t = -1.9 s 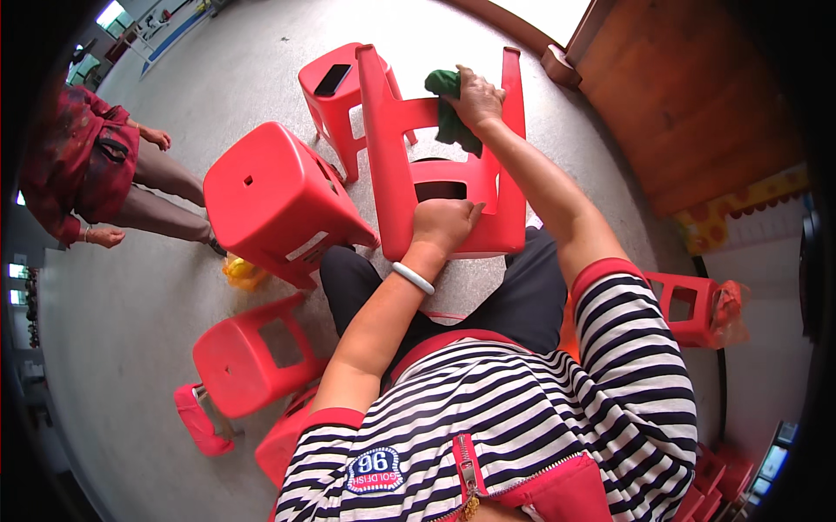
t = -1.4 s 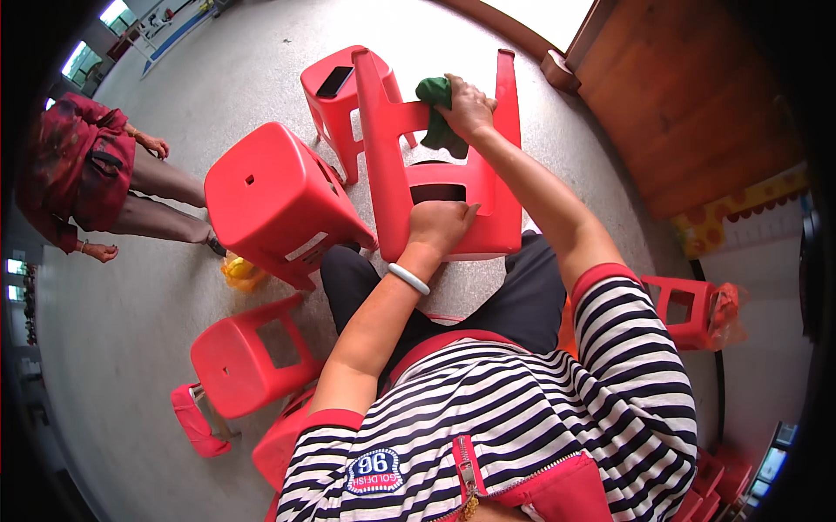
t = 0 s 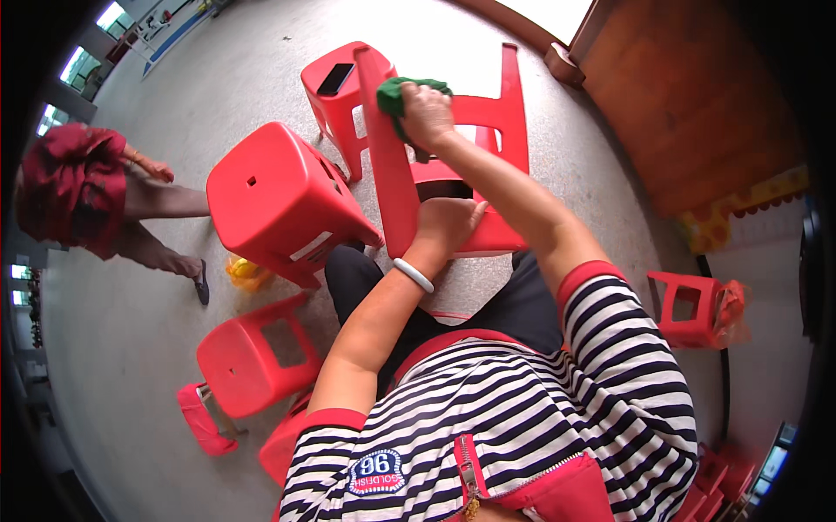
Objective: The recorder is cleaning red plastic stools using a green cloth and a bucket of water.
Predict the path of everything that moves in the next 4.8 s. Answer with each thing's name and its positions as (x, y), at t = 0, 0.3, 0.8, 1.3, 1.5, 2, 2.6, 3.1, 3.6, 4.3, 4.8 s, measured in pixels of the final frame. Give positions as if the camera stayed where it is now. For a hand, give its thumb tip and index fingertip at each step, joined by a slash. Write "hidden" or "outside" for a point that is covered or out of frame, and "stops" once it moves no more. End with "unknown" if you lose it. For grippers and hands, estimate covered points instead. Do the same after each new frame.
red plastic stool: (447, 163) (439, 159) (440, 153) (436, 149) (437, 151) (442, 151) (441, 150) (441, 151) (435, 152) (439, 153) (445, 159)
green cloth: (402, 104) (410, 121) (485, 117) (393, 115) (439, 107) (507, 102) (486, 102) (484, 117) (464, 127) (493, 143) (490, 159)
left hand: (484, 206)/(468, 217) (488, 200)/(469, 215) (492, 198)/(473, 212) (483, 202)/(465, 213) (483, 198)/(464, 211) (486, 199)/(466, 214) (483, 199)/(462, 215) (485, 201)/(465, 216) (485, 202)/(465, 215) (481, 203)/(460, 217) (464, 217)/(443, 230)
right hand: (410, 110)/(414, 89) (421, 127)/(415, 111) (463, 117)/(494, 99) (389, 133)/(399, 116) (437, 113)/(447, 97) (500, 86)/(506, 82) (483, 112)/(485, 94) (482, 124)/(488, 108) (407, 128)/(403, 111) (497, 134)/(505, 116) (501, 132)/(516, 115)

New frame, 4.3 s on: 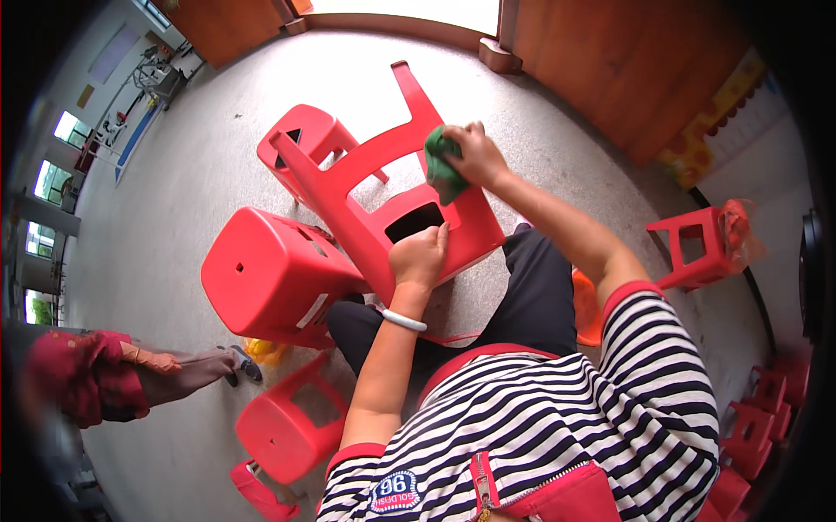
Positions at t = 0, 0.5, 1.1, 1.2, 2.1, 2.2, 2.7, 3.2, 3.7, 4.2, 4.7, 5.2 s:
red plastic stool: (395, 192) (401, 195) (398, 190) (394, 190) (399, 192) (400, 190) (397, 191) (398, 190) (398, 193) (407, 191) (409, 194) (411, 197)
green cloth: (443, 163) (445, 179) (421, 113) (417, 130) (424, 129) (425, 139) (417, 111) (427, 138) (413, 115) (421, 137) (460, 225) (472, 190)
left hand: (448, 225)/(435, 244) (436, 244)/(421, 263) (439, 244)/(422, 264) (435, 245)/(419, 266) (442, 245)/(426, 264) (442, 244)/(426, 263) (438, 246)/(422, 265) (443, 242)/(427, 261) (438, 246)/(422, 265) (437, 239)/(424, 255) (433, 238)/(420, 253) (419, 234)/(404, 255)
right hand: (444, 153)/(445, 133) (447, 150)/(455, 128) (426, 96)/(432, 77) (432, 126)/(431, 104) (437, 111)/(426, 95) (445, 129)/(434, 111) (426, 74)/(415, 69) (447, 132)/(436, 117) (417, 76)/(409, 76) (439, 135)/(439, 112) (470, 230)/(482, 206) (501, 162)/(495, 162)

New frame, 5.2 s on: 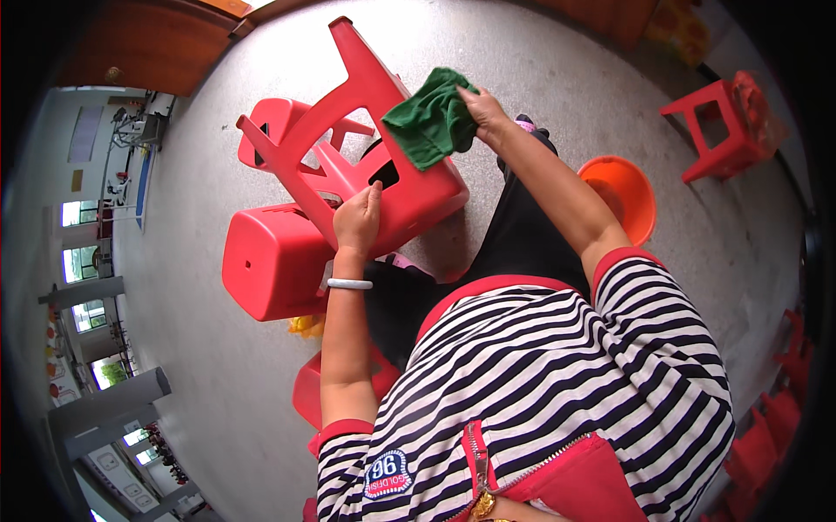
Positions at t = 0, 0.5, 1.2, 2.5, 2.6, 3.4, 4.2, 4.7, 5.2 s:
red plastic stool: (359, 150) (358, 147) (368, 133) (366, 148) (368, 145) (370, 146) (374, 144) (388, 141) (399, 146)
green cloth: (431, 119) (429, 149) (452, 113) (421, 149) (432, 127) (320, 175) (319, 166) (405, 85) (432, 93)
left hand: (376, 183)/(374, 205) (394, 142)/(393, 160) (336, 188)/(351, 173) (347, 211)/(372, 195) (349, 211)/(375, 194) (356, 217)/(373, 199) (349, 213)/(371, 198) (358, 201)/(375, 192) (370, 173)/(351, 187)
right hand: (450, 81)/(448, 83) (429, 146)/(445, 128) (449, 107)/(456, 91) (430, 166)/(416, 159) (445, 139)/(434, 122) (307, 202)/(297, 203) (308, 178)/(296, 179) (391, 62)/(385, 49) (417, 73)/(410, 52)

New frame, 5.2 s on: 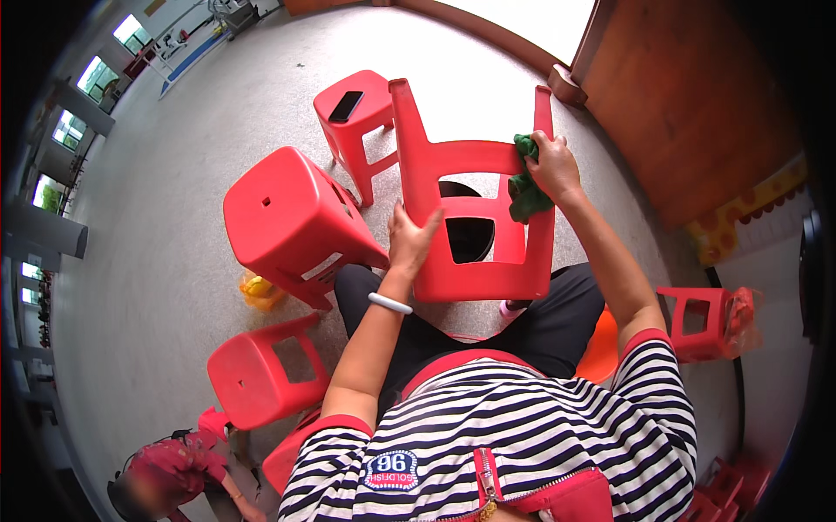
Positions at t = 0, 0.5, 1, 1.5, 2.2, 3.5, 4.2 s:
green cloth: (526, 180) (415, 156) (403, 128) (417, 157) (411, 150) (418, 128) (417, 118)
left hand: (435, 208)/(400, 206) (448, 219)/(392, 189) (445, 221)/(395, 188) (445, 224)/(397, 191) (442, 227)/(394, 194) (448, 228)/(395, 192) (450, 226)/(398, 190)
right hand: (528, 158)/(534, 138) (404, 173)/(395, 160) (383, 101)/(380, 90) (407, 145)/(397, 129) (408, 133)/(400, 119) (415, 102)/(404, 94) (408, 94)/(399, 87)

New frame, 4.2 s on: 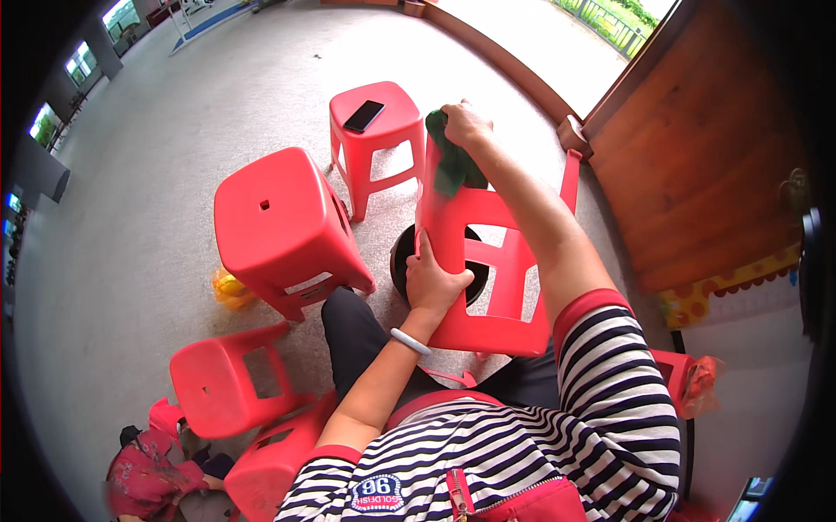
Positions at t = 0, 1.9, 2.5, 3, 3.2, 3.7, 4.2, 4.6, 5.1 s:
green cloth: (451, 154) (449, 181) (462, 206) (455, 162) (447, 151) (454, 174) (455, 167) (452, 152) (460, 223)
right hand: (450, 126)/(440, 115) (443, 163)/(435, 149) (441, 199)/(432, 189) (450, 135)/(453, 120) (449, 127)/(455, 109) (454, 156)/(452, 142) (461, 154)/(461, 136) (450, 125)/(455, 113) (440, 222)/(436, 206)

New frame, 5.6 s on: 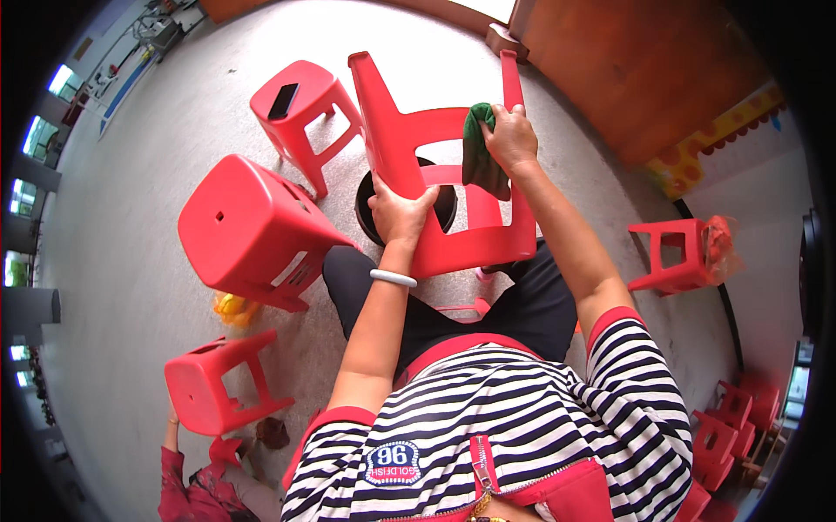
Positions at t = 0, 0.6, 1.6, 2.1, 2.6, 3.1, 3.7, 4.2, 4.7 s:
red plastic stool: (447, 172) (436, 168) (432, 171) (429, 176) (443, 165) (440, 175) stops
green cloth: (482, 150) (385, 169) (455, 126) (473, 158) (489, 118) (477, 129) (491, 205) (478, 88) (487, 100)
left hand: (435, 186)/(376, 173) (355, 175)/(361, 169) (351, 167)/(366, 175) (383, 161)/(373, 173) (393, 156)/(385, 162) (417, 162)/(351, 153) (399, 172)/(348, 152) stops
right hand: (480, 125)/(492, 113) (384, 176)/(382, 157) (442, 76)/(452, 56) (474, 149)/(469, 126) (487, 86)/(496, 70) (476, 106)/(488, 83) (494, 206)/(517, 180) (479, 65)/(496, 49) (495, 109)/(507, 91)

